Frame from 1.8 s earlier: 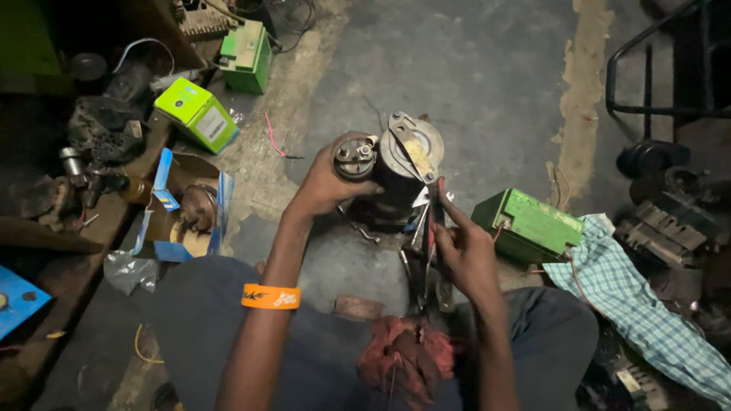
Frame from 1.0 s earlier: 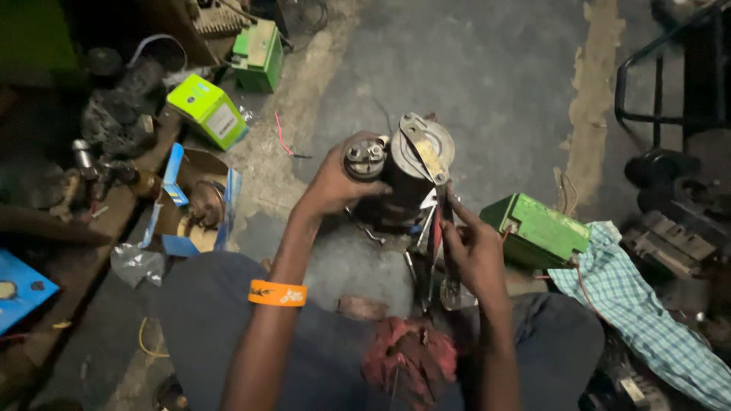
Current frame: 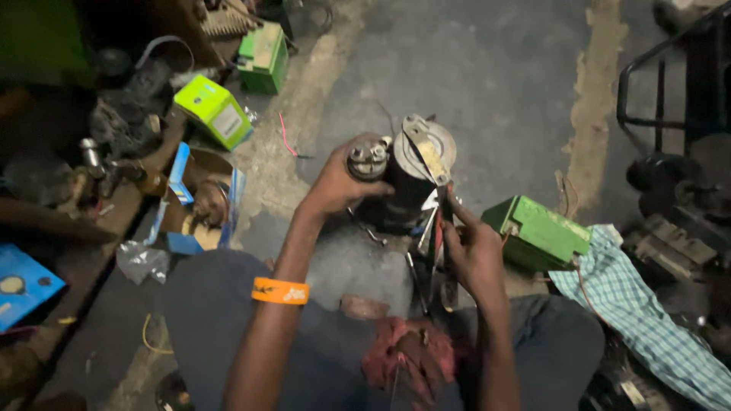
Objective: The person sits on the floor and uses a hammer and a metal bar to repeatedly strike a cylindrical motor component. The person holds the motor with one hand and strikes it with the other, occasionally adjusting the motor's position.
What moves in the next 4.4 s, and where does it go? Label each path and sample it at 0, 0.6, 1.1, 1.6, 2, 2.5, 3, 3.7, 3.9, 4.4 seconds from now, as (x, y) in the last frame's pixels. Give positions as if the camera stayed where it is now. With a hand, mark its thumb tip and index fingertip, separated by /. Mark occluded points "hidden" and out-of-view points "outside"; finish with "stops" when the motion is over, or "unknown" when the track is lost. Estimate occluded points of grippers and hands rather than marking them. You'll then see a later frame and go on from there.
black and silver starter motor: (407, 174) (409, 170) (408, 188) (406, 185) (407, 185) (409, 187) (408, 185) (404, 178) (406, 184) (407, 186)
right hand: (449, 230)/(455, 196) (442, 231)/(446, 202) (443, 240)/(450, 210) (445, 238)/(453, 207) (445, 235)/(453, 207) (445, 234)/(453, 205) (445, 242)/(453, 213) (445, 230)/(457, 198) (445, 238)/(455, 208) (442, 241)/(450, 211)

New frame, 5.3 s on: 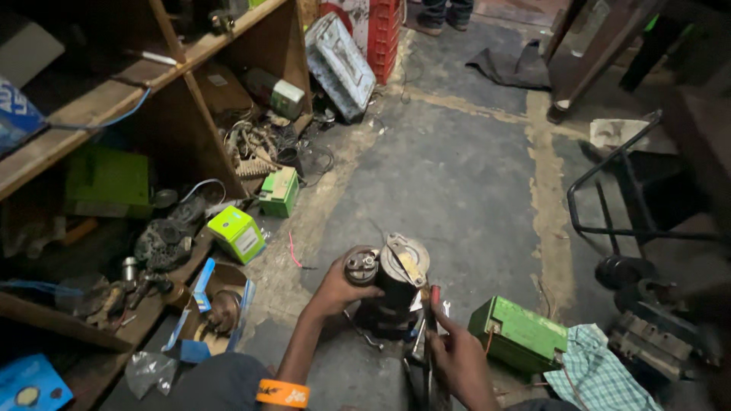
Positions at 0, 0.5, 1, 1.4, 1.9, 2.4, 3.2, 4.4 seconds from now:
flat metal bar with yellow tip: (431, 319) (446, 323) (430, 315) (433, 317) (434, 320) (431, 315) (433, 315) (428, 307)
right hand: (430, 335)/(434, 300) (444, 327)/(448, 301) (430, 330)/(435, 303) (431, 334)/(437, 303) (428, 332)/(434, 301) (435, 332)/(442, 300) (436, 328)/(444, 298) (429, 319)/(435, 289)

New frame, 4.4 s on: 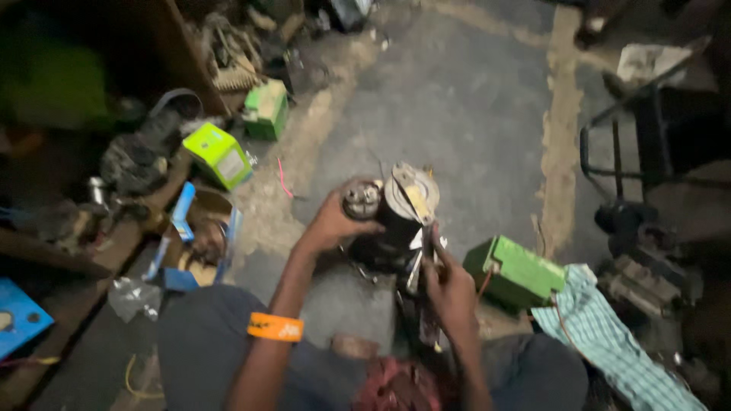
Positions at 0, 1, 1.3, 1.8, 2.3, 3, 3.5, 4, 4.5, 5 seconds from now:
flat metal bar with yellow tip: (428, 253) (430, 266) (428, 266) (431, 265) (428, 262) (431, 269) (471, 245) (433, 252) (431, 257) (450, 252)
right hand: (429, 266)/(437, 235) (425, 280)/(432, 250) (425, 279)/(433, 249) (425, 276)/(433, 247) (426, 275)/(435, 246) (427, 276)/(437, 247) (468, 265)/(481, 238) (432, 266)/(442, 233) (428, 268)/(438, 240) (444, 259)/(459, 232)

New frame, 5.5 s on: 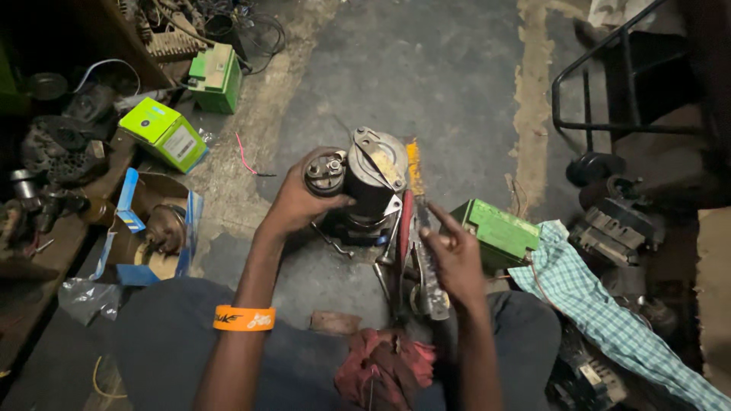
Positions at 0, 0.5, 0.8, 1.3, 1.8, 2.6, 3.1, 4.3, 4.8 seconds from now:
flat metal bar with yellow tip: (424, 226) (394, 223) (392, 232) (392, 228) (400, 221) (406, 220) (399, 220) stops
right hand: (422, 233)/(428, 204) (394, 238)/(403, 208) (390, 238)/(401, 212) (384, 236)/(401, 213) (398, 236)/(416, 213) (405, 240)/(411, 211) (401, 240)/(407, 210) (405, 234)/(413, 207) (405, 231)/(412, 208)

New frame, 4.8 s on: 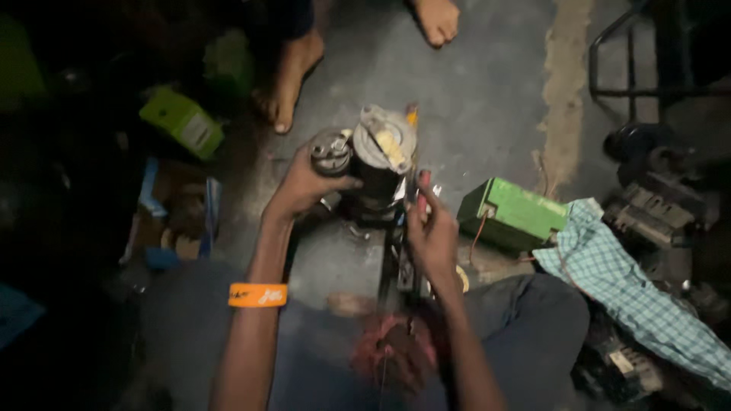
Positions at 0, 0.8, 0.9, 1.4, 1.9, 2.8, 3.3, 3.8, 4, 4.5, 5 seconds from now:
flat metal bar with yellow tip: (411, 200) (459, 217) (461, 219) (436, 201) (411, 216) (405, 204) (408, 200) (404, 210) (399, 219) (411, 222) (412, 212)
right hand: (415, 216)/(423, 192) (463, 211)/(463, 195) (468, 212)/(459, 197) (445, 216)/(436, 196) (411, 219)/(420, 189) (409, 218)/(420, 190) (405, 214)/(419, 189) (403, 217)/(422, 192) (396, 218)/(415, 196) (414, 216)/(421, 192) (414, 222)/(418, 192)

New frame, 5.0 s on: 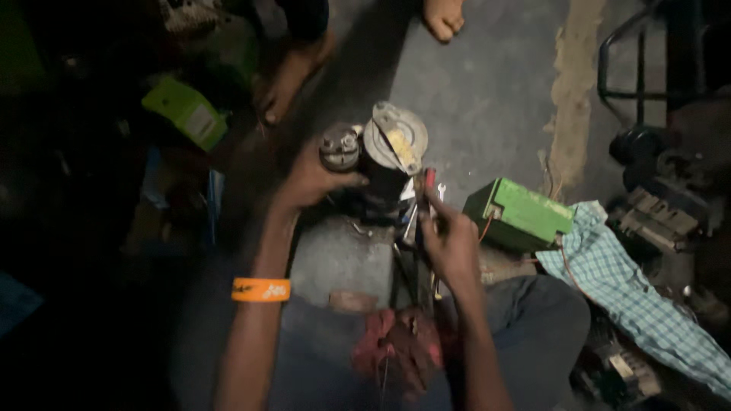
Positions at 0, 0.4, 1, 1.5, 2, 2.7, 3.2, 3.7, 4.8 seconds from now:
flat metal bar with yellow tip: (424, 209) (419, 205) (416, 204) (480, 219) (436, 224) (434, 224) (429, 222) (427, 205) (418, 225)
right hand: (425, 219)/(431, 188) (419, 213)/(427, 184) (417, 211)/(426, 187) (481, 217)/(492, 192) (435, 222)/(441, 190) (435, 219)/(440, 193) (431, 221)/(436, 192) (431, 218)/(438, 190) (421, 223)/(430, 196)

